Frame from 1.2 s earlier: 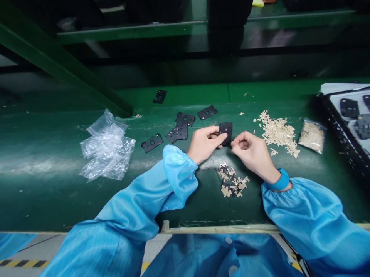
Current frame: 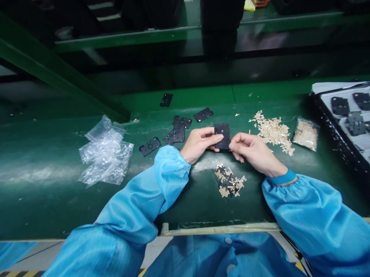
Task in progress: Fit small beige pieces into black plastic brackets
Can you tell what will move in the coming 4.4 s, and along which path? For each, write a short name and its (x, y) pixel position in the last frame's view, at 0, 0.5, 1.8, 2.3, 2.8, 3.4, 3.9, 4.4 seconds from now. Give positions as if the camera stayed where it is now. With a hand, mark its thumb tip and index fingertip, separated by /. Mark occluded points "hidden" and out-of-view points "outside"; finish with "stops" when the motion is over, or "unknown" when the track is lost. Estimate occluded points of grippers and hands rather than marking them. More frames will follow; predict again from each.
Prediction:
black plastic bracket: (222, 136) (224, 136) (229, 137) (246, 95) stops
black plastic bracket: (203, 115) (203, 115) (203, 115) (206, 118) (214, 127) (222, 151) (216, 139) (219, 144)
small beige piece: hidden hidden hidden hidden (227, 169) (234, 155) (231, 147) (233, 146)
left hand: (226, 137)/(224, 134) (227, 136)/(224, 136) (219, 126)/(219, 127) (204, 119)/(208, 115) (216, 126)/(211, 122) (230, 152)/(229, 144) (225, 138)/(222, 137) (232, 155)/(227, 151)
right hand: (227, 145)/(232, 148) (232, 141)/(232, 144) (232, 138)/(238, 141) (225, 150)/(226, 152) (231, 169)/(229, 168) (238, 155)/(238, 152) (231, 145)/(236, 144) (232, 143)/(239, 142)

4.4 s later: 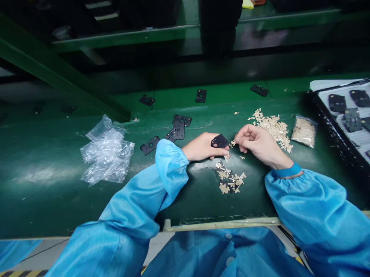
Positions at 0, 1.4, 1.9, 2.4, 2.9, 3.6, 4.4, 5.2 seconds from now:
black plastic bracket: (219, 142) (214, 134) (214, 132) (214, 133) (211, 132) (209, 126) (219, 133) (220, 133)
left hand: (232, 152)/(227, 148) (223, 138)/(220, 133) (227, 139)/(223, 131) (227, 139)/(223, 132) (224, 138)/(219, 126) (219, 128)/(215, 124) (225, 137)/(214, 134) (226, 137)/(215, 134)
right hand: (231, 141)/(238, 140) (227, 142)/(230, 143) (230, 142)/(231, 142) (229, 142)/(228, 143) (234, 135)/(236, 139) (231, 138)/(234, 141) (229, 144)/(233, 145) (229, 145)/(231, 144)

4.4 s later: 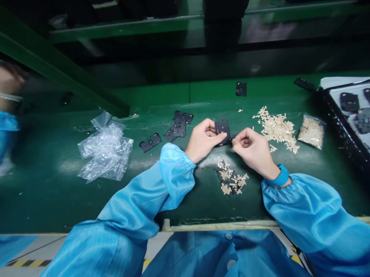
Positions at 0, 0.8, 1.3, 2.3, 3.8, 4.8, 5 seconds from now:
black plastic bracket: (223, 131) (223, 132) (224, 131) (226, 132) (222, 127) (228, 142) (252, 88)
left hand: (229, 135)/(217, 132) (229, 136)/(217, 132) (231, 135)/(219, 132) (231, 135)/(221, 131) (230, 128)/(216, 130) (215, 116)/(211, 117) (189, 113)/(189, 109)
right hand: (232, 143)/(236, 144) (232, 144)/(234, 144) (232, 143)/(234, 143) (237, 141)/(236, 143) (233, 139)/(228, 138) (231, 141)/(237, 143) (239, 130)/(234, 122)

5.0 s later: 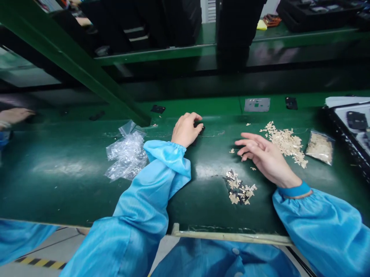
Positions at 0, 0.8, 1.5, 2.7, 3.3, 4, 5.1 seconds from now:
black plastic bracket: (197, 124) (198, 122) (222, 145) (228, 145) (226, 141) stops
small beige piece: hidden hidden (234, 173) (240, 153) (238, 147) stops
left hand: (202, 125)/(202, 121) (204, 125)/(199, 123) (227, 136)/(227, 134) (238, 157)/(238, 142) (237, 147)/(234, 136) (236, 149)/(235, 136) (238, 149)/(234, 139)
right hand: (248, 142)/(243, 134) (235, 173)/(236, 172) (238, 172)/(235, 173) (239, 153)/(240, 151) (238, 148)/(240, 150) (238, 149)/(241, 152) (240, 149)/(242, 150)

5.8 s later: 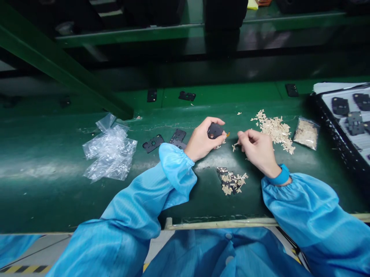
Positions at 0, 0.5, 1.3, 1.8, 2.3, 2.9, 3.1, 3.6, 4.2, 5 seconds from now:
black plastic bracket: (215, 131) (216, 135) (222, 134) (223, 134) (222, 135) (223, 134) (223, 134) (224, 135) (225, 135) (225, 138)
small beige piece: (236, 144) (229, 146) (229, 147) (229, 147) (229, 147) (230, 147) (230, 147) (230, 148) (231, 147) hidden
left hand: (226, 137)/(222, 125) (231, 145)/(226, 126) (223, 133)/(220, 128) (224, 135)/(220, 130) (223, 135)/(220, 130) (223, 135)/(221, 129) (224, 135)/(221, 130) (225, 135)/(222, 131) (226, 135)/(222, 130) (228, 135)/(221, 130)
right hand: (237, 134)/(240, 143) (231, 145)/(232, 151) (231, 145)/(236, 147) (231, 146)/(235, 147) (230, 145)/(234, 148) (230, 146)/(234, 146) (230, 145)/(234, 146) (230, 145)/(234, 145) (231, 145)/(234, 146) (232, 148)/(237, 151)

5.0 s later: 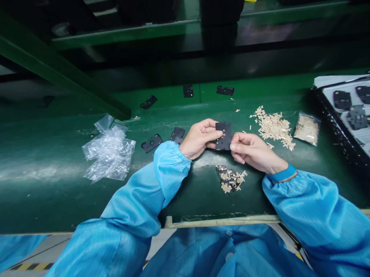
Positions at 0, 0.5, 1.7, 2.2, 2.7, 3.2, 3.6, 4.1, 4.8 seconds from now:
black plastic bracket: (223, 136) (223, 133) (220, 129) (220, 129) (222, 129) (225, 132) (222, 129) (221, 127) (222, 132)
left hand: (226, 132)/(218, 128) (224, 130)/(217, 126) (222, 124)/(211, 123) (222, 125)/(212, 123) (222, 127)/(214, 125) (227, 130)/(217, 129) (225, 127)/(215, 127) (223, 125)/(213, 125) (226, 128)/(216, 129)
right hand: (229, 146)/(236, 149) (233, 139)/(235, 145) (232, 136)/(237, 143) (232, 136)/(236, 143) (238, 135)/(237, 140) (234, 137)/(237, 142) (235, 138)/(235, 140) (230, 140)/(234, 138) (228, 140)/(233, 138)

